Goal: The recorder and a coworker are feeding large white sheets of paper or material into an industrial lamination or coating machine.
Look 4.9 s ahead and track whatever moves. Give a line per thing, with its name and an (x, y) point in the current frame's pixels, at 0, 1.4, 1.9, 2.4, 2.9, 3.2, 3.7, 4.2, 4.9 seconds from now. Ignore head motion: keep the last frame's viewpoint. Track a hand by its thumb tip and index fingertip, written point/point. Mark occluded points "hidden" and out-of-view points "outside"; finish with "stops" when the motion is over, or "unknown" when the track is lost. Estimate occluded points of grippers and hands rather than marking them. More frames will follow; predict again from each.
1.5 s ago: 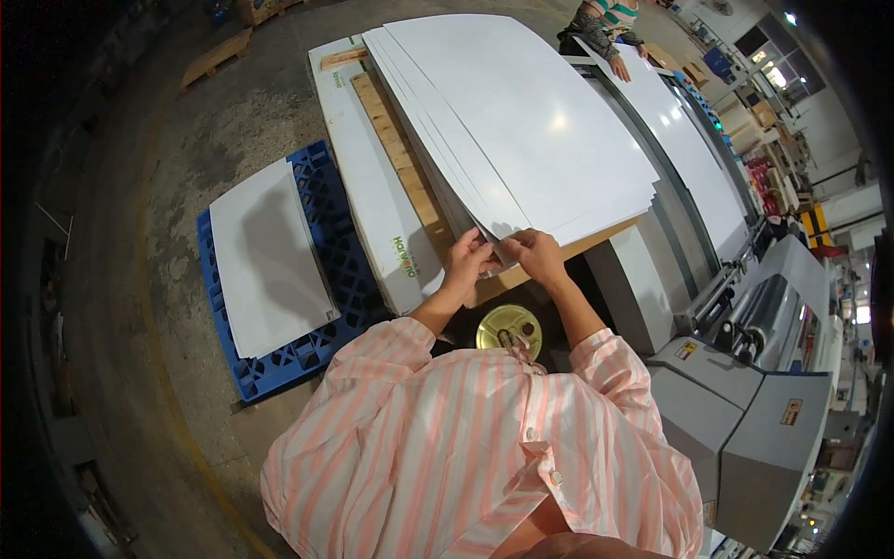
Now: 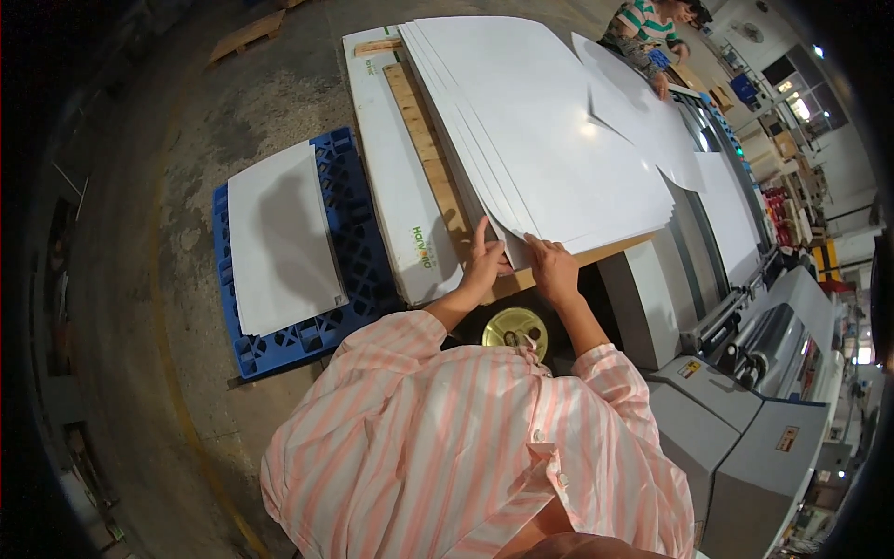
fanned bunch of large white sheets: (534, 129) (543, 127) (535, 129) (540, 125) (526, 122) (525, 116) (534, 118) (553, 119) (555, 127)
left hand: (502, 244)/(487, 221) (513, 250)/(513, 258) (512, 244)/(517, 239) (514, 253)/(519, 234) (517, 248)/(507, 224) (510, 233)/(514, 223) (513, 249)/(514, 238) (507, 251)/(509, 241) (502, 256)/(507, 235)
right hand: (532, 252)/(530, 241) (539, 243)/(538, 230) (531, 237)/(534, 227) (549, 224)/(548, 223) (540, 251)/(536, 237) (519, 247)/(530, 235) (533, 246)/(533, 237) (563, 215)/(563, 205) (552, 215)/(547, 213)

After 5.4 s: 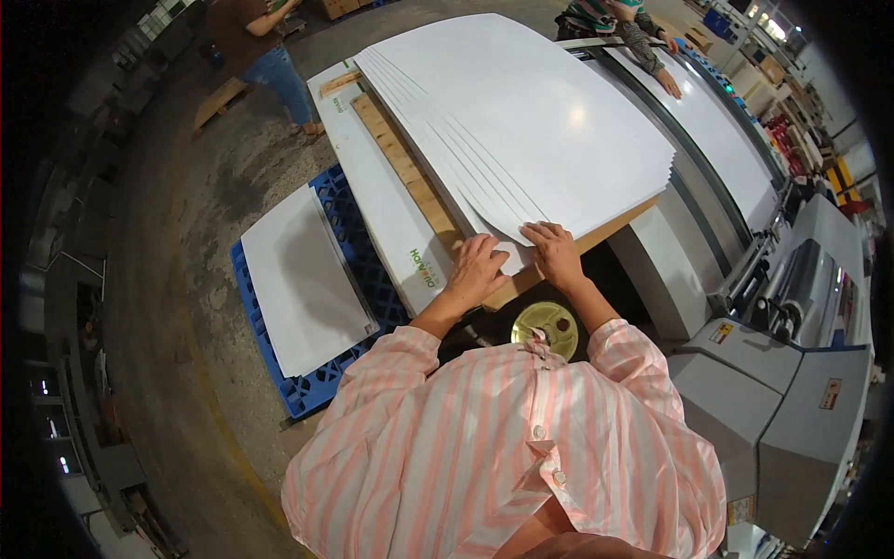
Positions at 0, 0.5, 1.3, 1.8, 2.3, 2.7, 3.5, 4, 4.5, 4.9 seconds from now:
fanned bunch of large white sheets: (520, 123) (516, 121) (509, 123) (509, 119) (510, 123) (504, 125) (505, 118) (509, 120) (512, 118) (510, 101)
left hand: (505, 279)/(508, 255) (489, 236)/(482, 223) (498, 241)/(493, 229) (500, 242)/(503, 241) (498, 234)/(502, 230) (500, 235)/(503, 230) (503, 241)/(505, 242) (501, 241)/(501, 242) (500, 240)/(503, 250) (497, 247)/(504, 258)
right hand: (533, 249)/(524, 229) (535, 247)/(520, 231) (535, 235)/(529, 221) (529, 236)/(525, 225) (538, 245)/(522, 229) (518, 238)/(525, 233) (527, 232)/(528, 222) (537, 253)/(524, 235) (523, 256)/(516, 236) (550, 192)/(545, 195)

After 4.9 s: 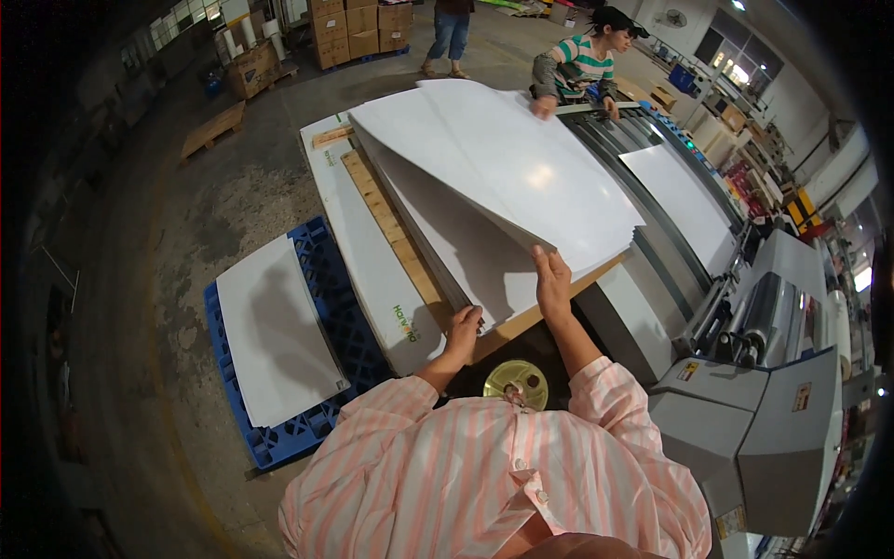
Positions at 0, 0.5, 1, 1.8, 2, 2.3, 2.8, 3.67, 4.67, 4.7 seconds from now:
fanned bunch of large white sheets: (500, 170) (501, 186) (506, 186) (500, 189) stops
left hand: (478, 307)/(483, 317) (486, 316)/(483, 323) (484, 307)/(488, 303) (478, 299)/(474, 286) (481, 297)/(480, 288) (480, 299)/(473, 286) (476, 297)/(476, 287) (482, 300)/(471, 290) (483, 307)/(488, 304) (485, 306)/(487, 301)
right hand: (530, 255)/(526, 259) (513, 313)/(498, 294) (507, 308)/(505, 294) (516, 307)/(494, 290) (519, 308)/(507, 297) (495, 313)/(503, 300) (499, 304)/(506, 300) (509, 306)/(507, 289) (499, 309)/(502, 290) (500, 304)/(503, 288)

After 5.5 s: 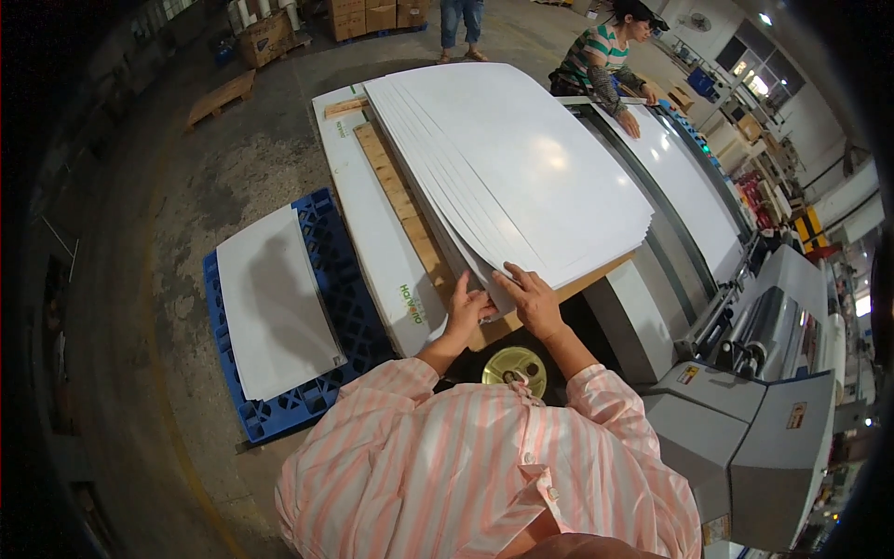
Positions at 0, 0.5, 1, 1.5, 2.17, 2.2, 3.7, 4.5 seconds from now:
left hand: (485, 292)/(469, 273) (488, 288)/(483, 277) (488, 286)/(481, 273) (491, 285)/(494, 283) (493, 295)/(495, 305) (493, 297)/(494, 307) (500, 307)/(502, 295) (489, 286)/(482, 273)
right hand: (519, 298)/(503, 275) (503, 300)/(509, 294) (502, 295)/(509, 290) (507, 292)/(510, 291) (531, 267)/(529, 259) (539, 258)/(536, 254) (541, 259)/(539, 251) (520, 297)/(512, 286)

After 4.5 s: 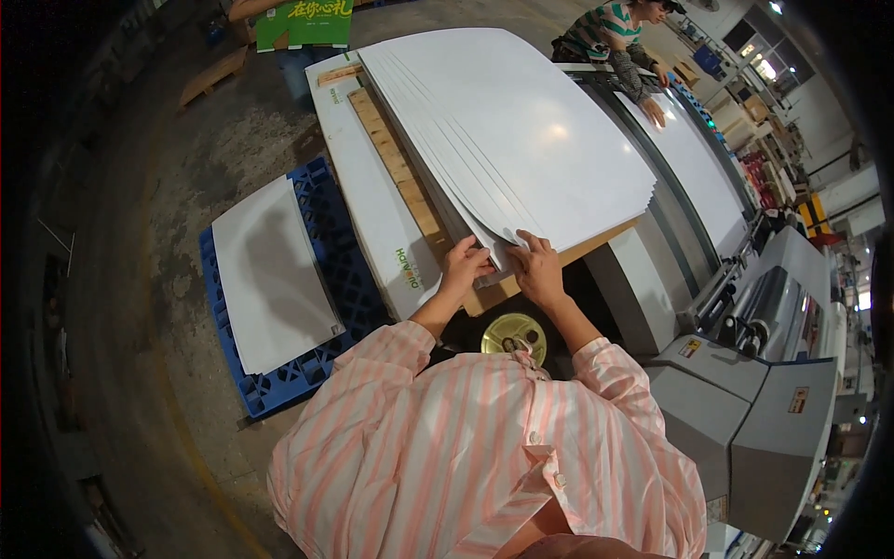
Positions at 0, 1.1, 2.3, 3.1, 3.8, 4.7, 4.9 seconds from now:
fanned bunch of large white sheets: (511, 138) (506, 135) (548, 124) (533, 144) (533, 148) (498, 133) (499, 130)
left hand: (487, 250)/(479, 236) (486, 253)/(489, 251) (466, 252)/(477, 254) (452, 224)/(454, 227) (473, 244)/(472, 247) (493, 265)/(493, 273) (496, 262)/(496, 270)
right hand: (519, 261)/(511, 250) (522, 259)/(519, 242) (513, 229)/(511, 214) (568, 361)/(566, 354) (559, 402)/(554, 395) (527, 268)/(528, 258) (518, 251)/(519, 239)

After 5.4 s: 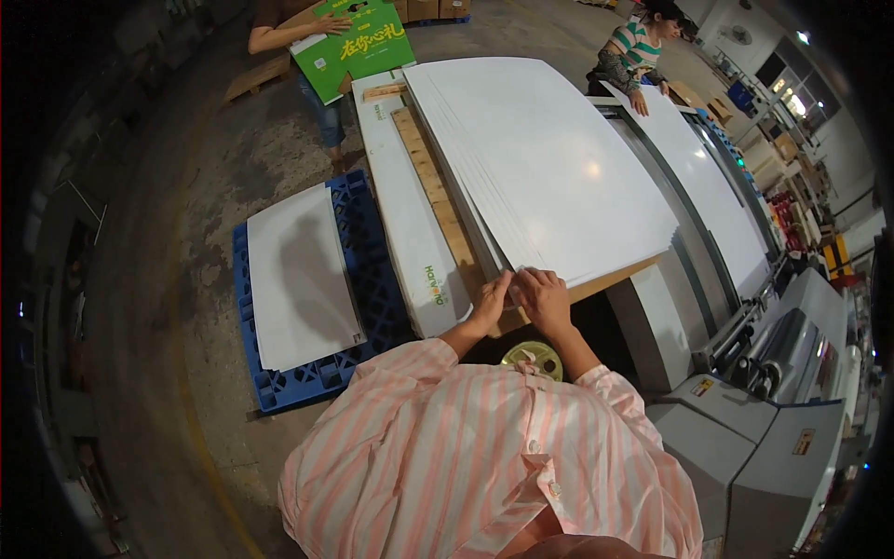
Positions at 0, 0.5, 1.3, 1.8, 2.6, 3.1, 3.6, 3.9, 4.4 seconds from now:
fanned bunch of large white sheets: (538, 169) (536, 170) (536, 168) (527, 157) (538, 168) (538, 165) (546, 153) (536, 167) (540, 170)
left hand: (509, 274)/(517, 280) (497, 267)/(505, 260) (511, 275)/(509, 263) (516, 281)/(491, 253) (508, 268)/(508, 256) (511, 270)/(494, 252) (507, 273)/(514, 277) (504, 274)/(510, 275) (511, 274)/(518, 273)
right hand: (528, 288)/(524, 273) (517, 286)/(525, 276) (527, 277)/(533, 268) (557, 241)/(558, 249) (523, 280)/(531, 274) (529, 289)/(531, 282) (559, 248)/(561, 242) (530, 281)/(531, 277) (528, 282)/(533, 276)

